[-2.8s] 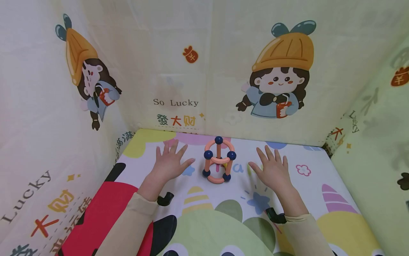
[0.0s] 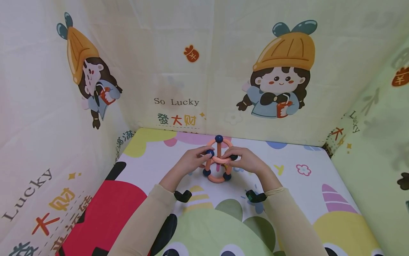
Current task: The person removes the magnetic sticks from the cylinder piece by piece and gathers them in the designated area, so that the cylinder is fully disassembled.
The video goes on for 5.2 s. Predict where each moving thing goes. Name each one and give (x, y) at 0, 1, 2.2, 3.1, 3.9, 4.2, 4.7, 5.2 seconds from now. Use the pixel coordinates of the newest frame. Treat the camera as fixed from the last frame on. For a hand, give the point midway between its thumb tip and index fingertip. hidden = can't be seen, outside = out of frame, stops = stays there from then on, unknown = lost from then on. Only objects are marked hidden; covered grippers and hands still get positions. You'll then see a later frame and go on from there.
left hand: (213, 153) (212, 153) (211, 151) (210, 151) (215, 153) (226, 160) (227, 165) (226, 168)
right hand: (224, 162) (224, 162) (231, 146) stops

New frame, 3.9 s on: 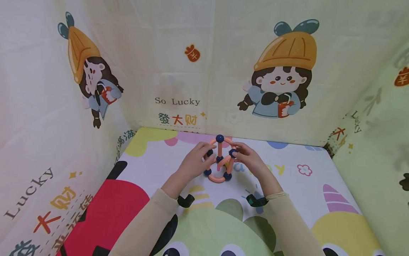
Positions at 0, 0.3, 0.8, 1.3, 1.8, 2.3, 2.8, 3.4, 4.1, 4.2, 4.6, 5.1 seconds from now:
curved pink magnetic stick: (224, 161) (225, 161) (225, 161) (223, 165) (213, 173) (197, 176) (187, 165) (185, 165) hidden hidden hidden hidden
left hand: (216, 152) (227, 159) (228, 165) (227, 167) (216, 176) (197, 179) (187, 167) (185, 167) (205, 145) (208, 145) stops

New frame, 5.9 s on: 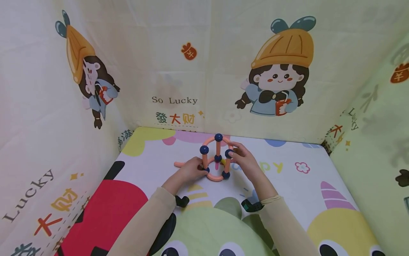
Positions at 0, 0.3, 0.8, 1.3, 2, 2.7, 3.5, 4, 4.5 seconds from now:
straight pink magnetic stick: (228, 165) (226, 167) (224, 169) (221, 171) stops
left hand: (207, 172) (206, 172) (205, 170) (205, 166) (211, 159) (227, 159) stops

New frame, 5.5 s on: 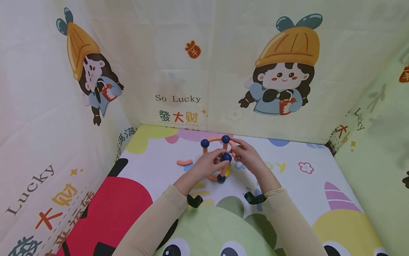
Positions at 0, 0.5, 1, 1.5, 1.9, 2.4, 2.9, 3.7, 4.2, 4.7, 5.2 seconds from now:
dark blue magnetic ball: (227, 158) (225, 159) (225, 159) (224, 158) (225, 158) (225, 158) (225, 158) (210, 157) (188, 152) (183, 154) (183, 155)
left hand: (229, 159) (227, 160) (227, 160) (227, 160) (227, 160) (228, 159) (227, 159) (212, 159) (190, 154) (185, 155) (184, 156)
right hand: (231, 143) (232, 145) (235, 144) (233, 160) (222, 169) (220, 176) stops

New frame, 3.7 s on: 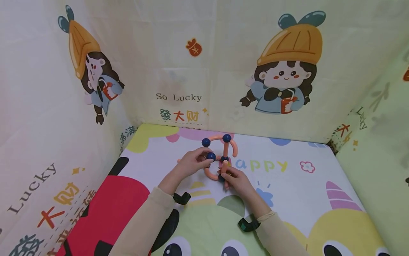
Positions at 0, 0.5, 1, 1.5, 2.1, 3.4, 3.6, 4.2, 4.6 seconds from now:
dark blue magnetic ball: (211, 156) (189, 151) (184, 154) stops
left hand: (213, 158) (191, 153) (185, 154) (185, 155) (186, 154) (224, 165) (227, 167) stops

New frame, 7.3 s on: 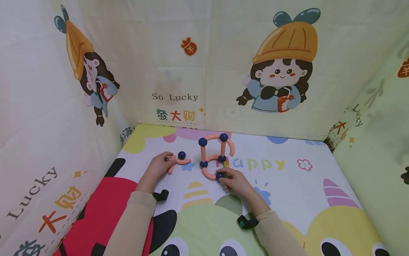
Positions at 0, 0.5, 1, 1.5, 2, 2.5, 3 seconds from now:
left hand: (174, 158) (183, 145) (202, 137) (206, 139) stops
right hand: (217, 177) (217, 177) (217, 177) (218, 177) (231, 163) (236, 144) (230, 143)

